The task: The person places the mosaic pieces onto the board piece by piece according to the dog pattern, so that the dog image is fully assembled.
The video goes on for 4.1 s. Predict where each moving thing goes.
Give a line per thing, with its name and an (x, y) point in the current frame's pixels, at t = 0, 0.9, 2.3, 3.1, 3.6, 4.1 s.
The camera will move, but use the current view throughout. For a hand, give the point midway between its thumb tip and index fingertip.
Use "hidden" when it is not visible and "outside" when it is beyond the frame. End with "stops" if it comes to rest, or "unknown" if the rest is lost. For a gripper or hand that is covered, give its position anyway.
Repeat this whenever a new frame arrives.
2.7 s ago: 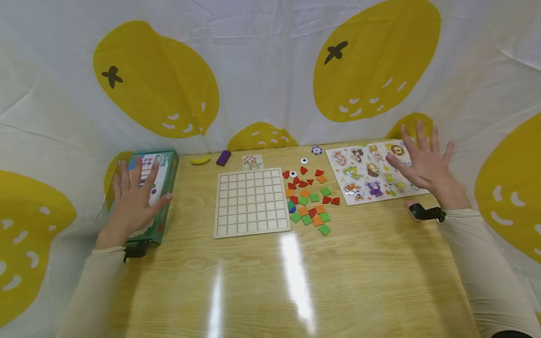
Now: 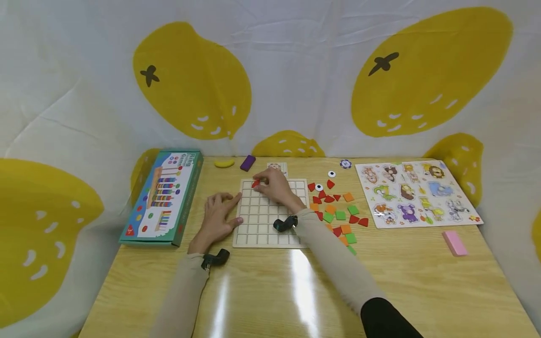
orange square tile: (348, 197) (350, 197) (266, 185) stops
red quarter-circle tile: (330, 184) (330, 184) (330, 184) (331, 184) (327, 172) (279, 177)
right hand: (252, 183) (344, 190) (263, 185) (331, 183) (325, 173) (275, 179)

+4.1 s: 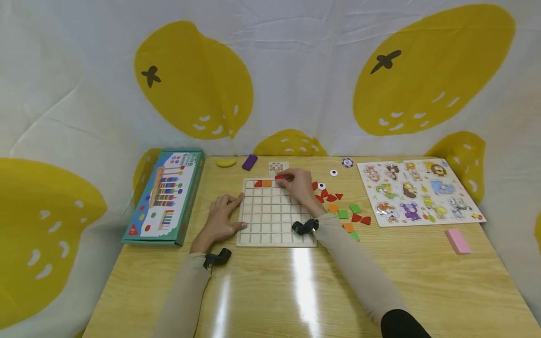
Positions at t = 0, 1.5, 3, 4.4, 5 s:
red quarter-circle tile: (325, 193) (325, 193) (251, 188) stops
orange square tile: (318, 205) (318, 205) (318, 205) (318, 202) (300, 187)
right hand: (277, 178) (324, 192) (249, 188) (316, 206) (298, 189)

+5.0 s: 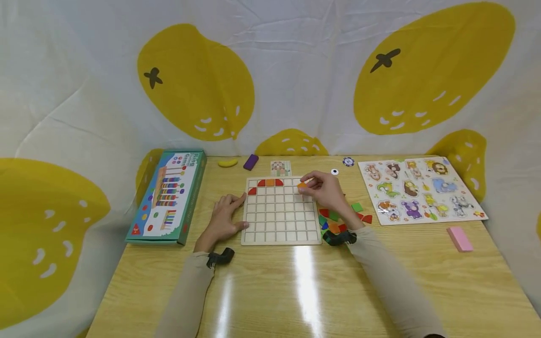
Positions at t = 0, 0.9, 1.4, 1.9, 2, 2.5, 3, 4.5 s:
orange square tile: (302, 186) (321, 198) stops
green square tile: hidden hidden (346, 212) (299, 188) (281, 189) (252, 199) stops
right hand: (300, 188) (322, 198) (348, 213) (300, 188) (281, 190) (250, 201) (262, 197) (335, 199)

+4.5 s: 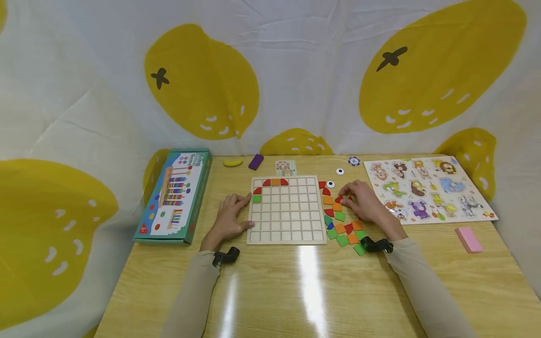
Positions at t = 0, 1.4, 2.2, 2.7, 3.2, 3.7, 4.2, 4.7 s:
red quarter-circle tile: (339, 199) (256, 206) stops
white round eye tile: (330, 184) (330, 184) (330, 184) (329, 184) (331, 184) (325, 179) (286, 184) (268, 189)
right hand: (341, 199) (255, 206) (332, 193) (328, 195) (332, 185) (321, 180) (284, 188) (266, 192)

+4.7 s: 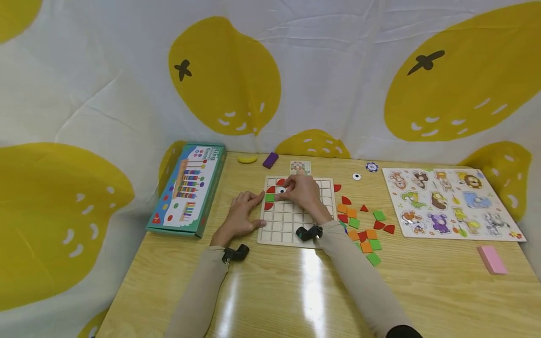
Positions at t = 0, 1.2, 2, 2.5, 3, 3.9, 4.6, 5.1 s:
white round eye tile: (357, 176) (356, 176) (352, 179) (326, 183) (298, 190) stops
right hand: (279, 192) (354, 176) (354, 180) (329, 183) (298, 189) (335, 184) (363, 201) (363, 202)

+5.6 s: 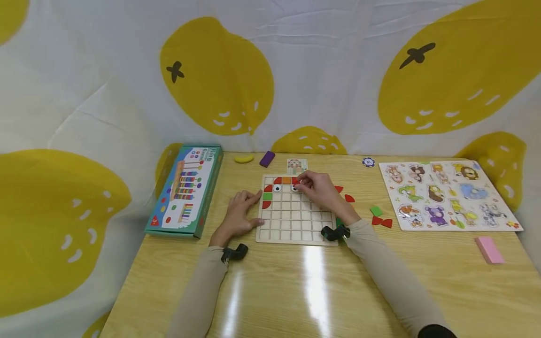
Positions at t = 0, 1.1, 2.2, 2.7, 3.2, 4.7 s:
small red triangle tile: (297, 185) (286, 189) stops
red quarter-circle tile: (339, 189) hidden (340, 189) (303, 196) (295, 196) (294, 196)
red quarter-circle tile: (349, 198) (349, 198) (349, 198) (349, 198) (349, 198) (300, 201)
right hand: (296, 185) (324, 185) (342, 190) (302, 195) (295, 198) (300, 202)

